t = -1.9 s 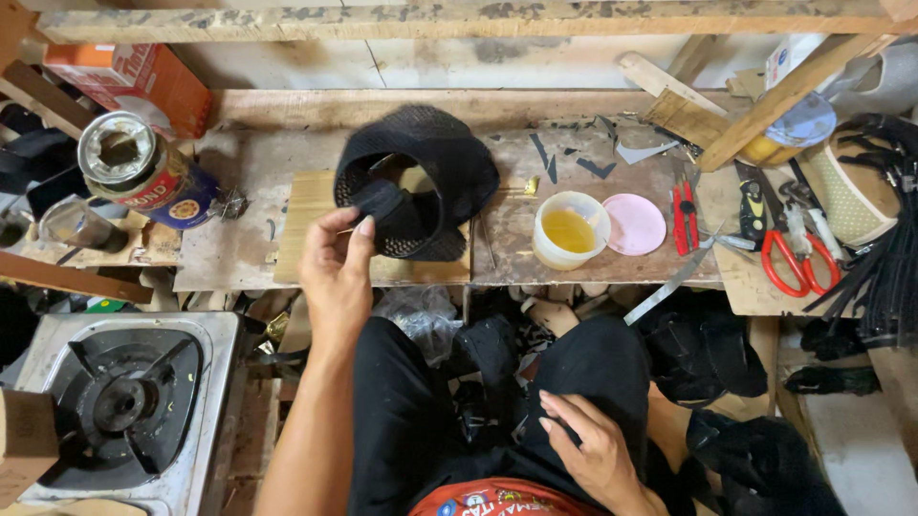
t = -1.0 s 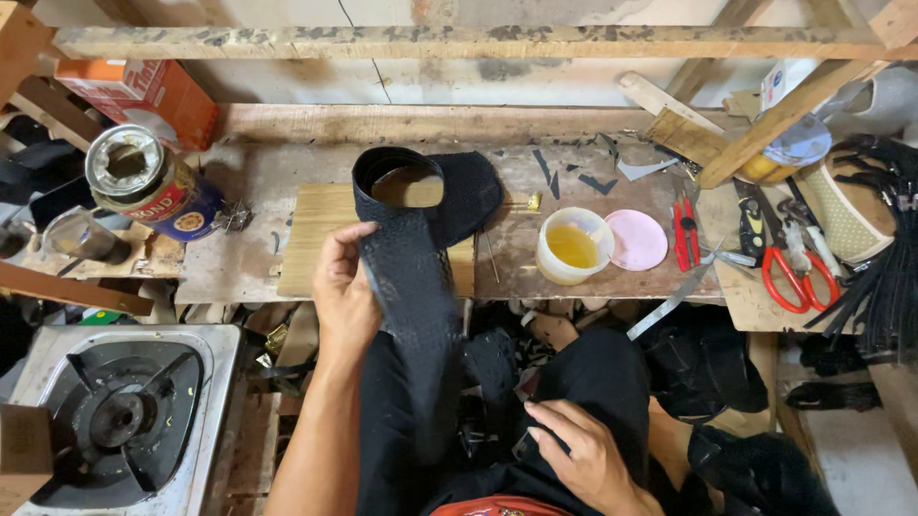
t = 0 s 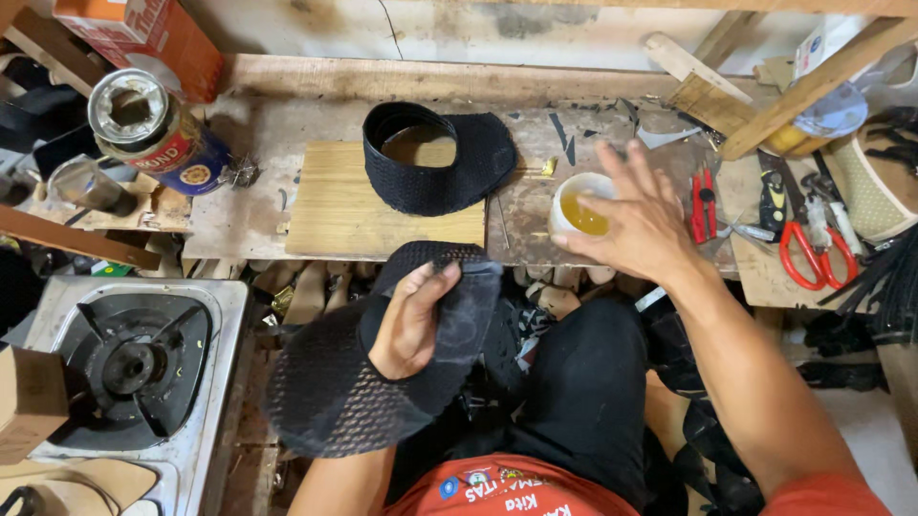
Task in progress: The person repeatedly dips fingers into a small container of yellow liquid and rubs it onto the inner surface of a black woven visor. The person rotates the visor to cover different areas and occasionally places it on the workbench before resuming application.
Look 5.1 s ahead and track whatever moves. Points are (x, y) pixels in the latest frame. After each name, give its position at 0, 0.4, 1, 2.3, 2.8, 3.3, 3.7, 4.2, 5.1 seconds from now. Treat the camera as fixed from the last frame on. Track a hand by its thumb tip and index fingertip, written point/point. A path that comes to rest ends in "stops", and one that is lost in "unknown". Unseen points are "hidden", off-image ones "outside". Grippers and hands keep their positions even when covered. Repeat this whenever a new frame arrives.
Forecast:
black woven visor-shaped piece: (390, 358) (419, 345) (433, 357) (419, 362) (441, 368) (447, 364) (461, 345) (449, 354) (462, 362)
left hand: (449, 279)/(458, 271) (473, 258)/(488, 242) (487, 264)/(514, 266) (454, 274)/(466, 252) (483, 278)/(495, 257) (482, 269)/(497, 267) (456, 267)/(466, 249) (463, 269)/(463, 252) (494, 302)/(495, 279)
right hand: (567, 252)/(580, 211) (586, 248)/(598, 241) (569, 293)/(538, 282) (591, 227)/(609, 224) (535, 331)/(514, 308) (545, 314)/(522, 308) (526, 322)/(527, 266) (569, 238)/(587, 213) (551, 303)/(523, 294)

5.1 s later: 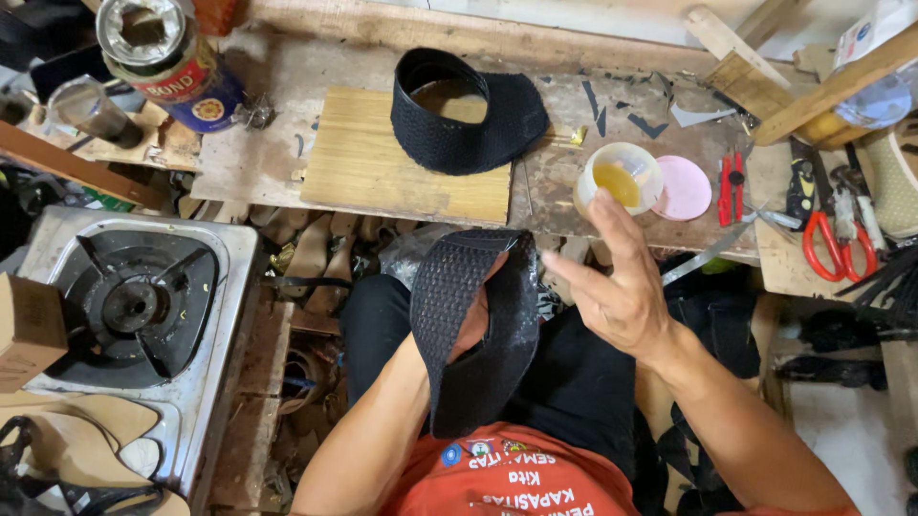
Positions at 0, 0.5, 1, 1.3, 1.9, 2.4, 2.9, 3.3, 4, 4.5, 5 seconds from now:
black woven visor-shaped piece: (473, 327) (480, 302) (476, 310) (483, 321) (477, 317) (475, 323) (490, 305) (471, 296) (452, 306) (456, 302) (469, 316)
left hand: (510, 269)/(514, 245) (491, 236)/(508, 221) (498, 258)/(518, 250) (518, 276)/(529, 244) (504, 267)/(513, 243) (493, 262)/(509, 248) (486, 261)/(503, 257) (459, 257)/(477, 255) (473, 266)/(476, 276) (481, 259)/(498, 262) (506, 275)/(528, 274)
right hand: (569, 274)/(544, 261) (546, 289)/(550, 241) (563, 287)/(537, 265) (565, 275)/(537, 250) (564, 286)/(539, 268) (557, 275)/(540, 260) (556, 288)/(547, 246) (536, 317)/(534, 246) (577, 213)/(596, 186) (595, 243)/(598, 229) (569, 284)/(531, 265)

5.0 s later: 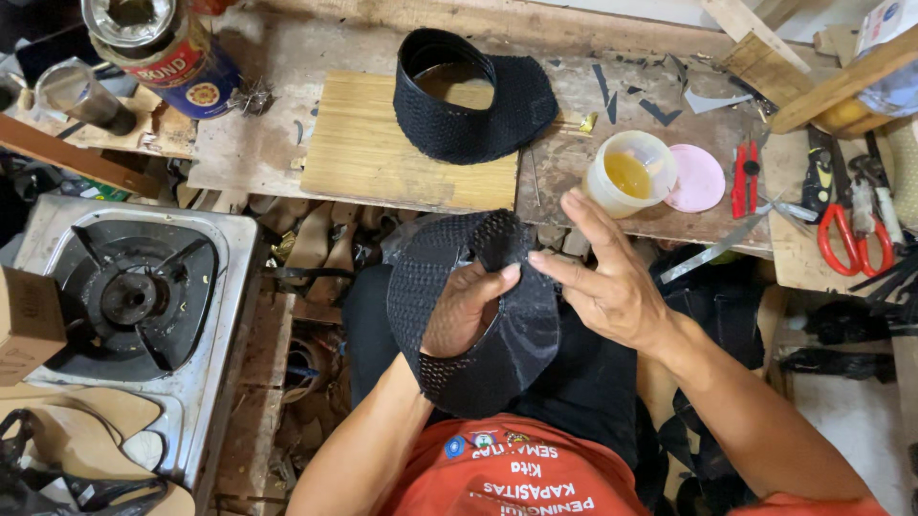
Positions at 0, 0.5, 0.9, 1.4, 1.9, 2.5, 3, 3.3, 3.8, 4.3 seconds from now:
black woven visor-shaped piece: (473, 310) (463, 295) (467, 283) (462, 288) (464, 290) (461, 297) (456, 296) (454, 298) (459, 307) (449, 310)
left hand: (512, 268)/(534, 267) (493, 249)/(511, 253) (489, 237)/(507, 251) (492, 265)/(509, 272) (497, 267)/(510, 285) (501, 269)/(483, 305) (501, 282)/(516, 302) (494, 286)/(513, 302) (500, 294)/(525, 309) (496, 292)/(521, 303)
right hand: (576, 278)/(538, 258) (576, 276)/(551, 264) (549, 291)/(546, 249) (594, 210)/(616, 168) (567, 299)/(553, 274) (567, 275)/(541, 262) (599, 229)/(603, 199) (604, 211)/(625, 180) (569, 293)/(545, 276) (572, 287)/(544, 274)

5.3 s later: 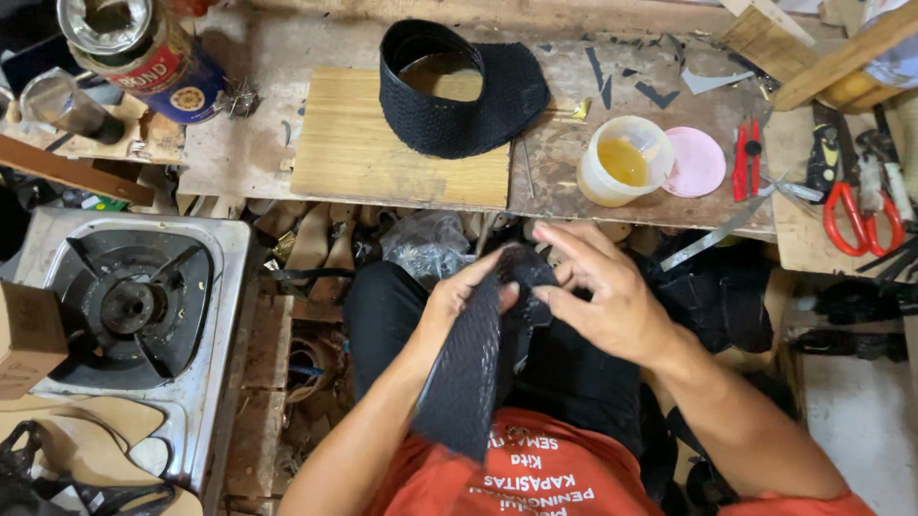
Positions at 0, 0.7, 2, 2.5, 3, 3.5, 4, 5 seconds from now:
black woven visor-shaped piece: (480, 341) (477, 306) (482, 309) (483, 315) (484, 322) stops
left hand: (514, 290)/(514, 256) (488, 273)/(500, 258) (486, 269)/(498, 249) (496, 269)/(498, 276) (496, 278)/(510, 254) (496, 286)/(515, 259) (491, 281)/(507, 256) (495, 277)/(505, 273)
right hand: (547, 298)/(542, 234) (597, 233)/(602, 219) (544, 314)/(565, 241) (594, 207)/(616, 160) (552, 285)/(548, 245) (571, 251)/(544, 227) (573, 273)/(544, 245) (604, 184)/(623, 155)

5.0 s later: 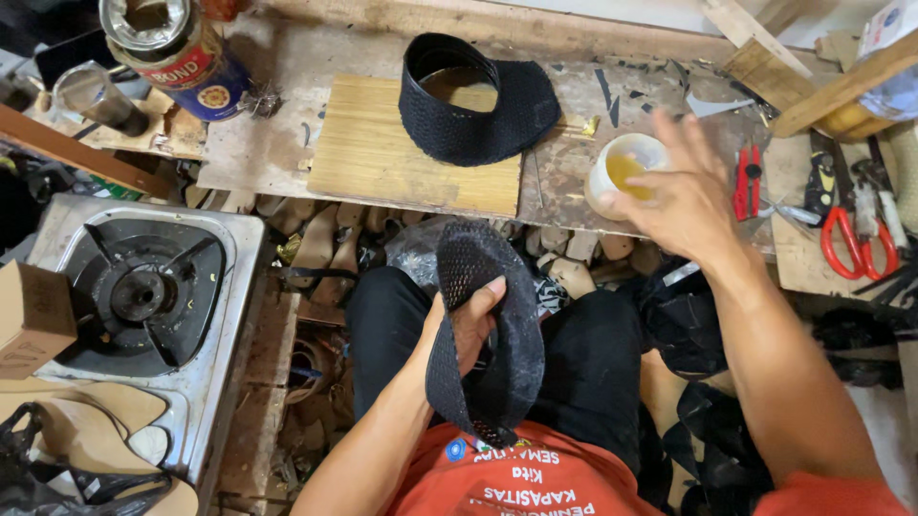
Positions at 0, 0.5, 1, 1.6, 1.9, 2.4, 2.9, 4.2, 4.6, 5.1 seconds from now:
black woven visor-shaped piece: (485, 330) (492, 331) (486, 328) (481, 324) (471, 319) (462, 314) (478, 319) (455, 302) (442, 318) (450, 299)
left hand: (501, 283)/(510, 279) (511, 282)/(524, 275) (509, 280)/(522, 270) (502, 274)/(509, 275) (512, 296)/(512, 314) (490, 277)/(511, 292) (518, 280)/(534, 297) (520, 285)/(515, 296) (492, 268)/(503, 257) (504, 266)/(514, 251)
right hand: (609, 198)/(629, 172) (564, 299)/(538, 277) (573, 287)/(550, 273) (551, 309)/(550, 264) (569, 279)/(570, 241) (622, 198)/(637, 186) (559, 292)/(539, 268) (543, 305)/(560, 237) (624, 213)/(642, 192) (558, 300)/(552, 265)

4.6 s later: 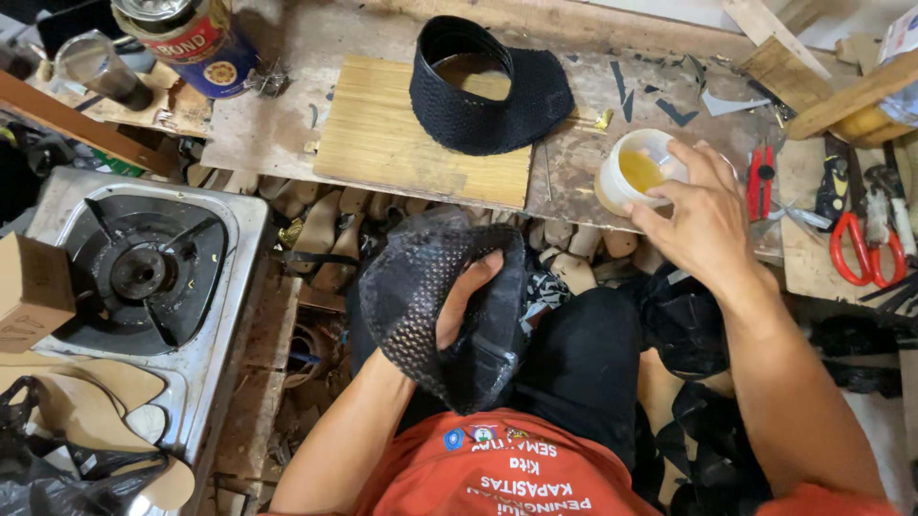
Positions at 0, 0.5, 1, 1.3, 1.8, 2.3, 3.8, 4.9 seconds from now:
black woven visor-shaped piece: (445, 308) (453, 289) (471, 299) (467, 302) (480, 300) (434, 306) (511, 314) (473, 305)
left hand: (497, 259)/(508, 249) (509, 258)/(519, 244) (525, 268)/(536, 248) (525, 260)/(531, 242) (502, 246)/(511, 228) (515, 276)/(534, 278) (519, 265)/(532, 255) (513, 256)/(519, 232)
right hand: (632, 209)/(651, 189) (561, 294)/(558, 259) (561, 291)/(536, 261) (569, 296)/(541, 276) (571, 305)/(545, 297) (550, 308)/(549, 252) (576, 302)/(549, 281) (573, 308)/(556, 306)

